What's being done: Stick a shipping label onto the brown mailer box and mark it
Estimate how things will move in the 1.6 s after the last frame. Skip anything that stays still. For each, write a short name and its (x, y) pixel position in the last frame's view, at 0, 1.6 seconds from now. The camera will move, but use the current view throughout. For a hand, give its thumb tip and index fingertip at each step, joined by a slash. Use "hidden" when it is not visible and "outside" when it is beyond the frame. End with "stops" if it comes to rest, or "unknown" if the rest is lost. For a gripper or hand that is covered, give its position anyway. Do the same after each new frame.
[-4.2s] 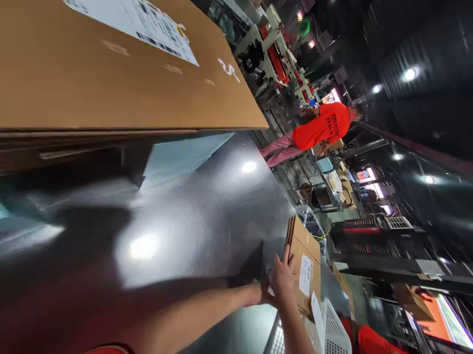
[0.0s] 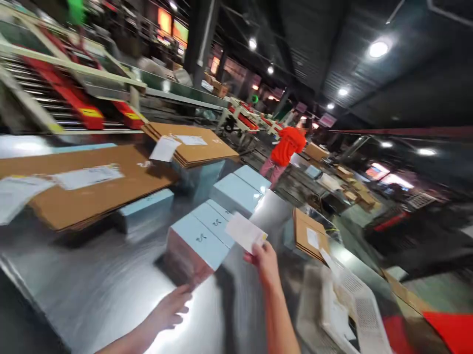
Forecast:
strip of white shipping labels: (245, 232) outside
left hand: (202, 293)/(193, 295) outside
right hand: (253, 239)/(254, 243) outside

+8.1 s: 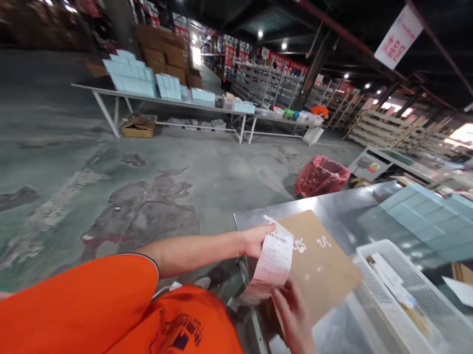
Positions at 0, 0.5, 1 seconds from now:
strip of white shipping labels: (271, 264) (256, 277) (264, 281)
right hand: (281, 289)/(280, 282) (267, 265)/(275, 254) unknown

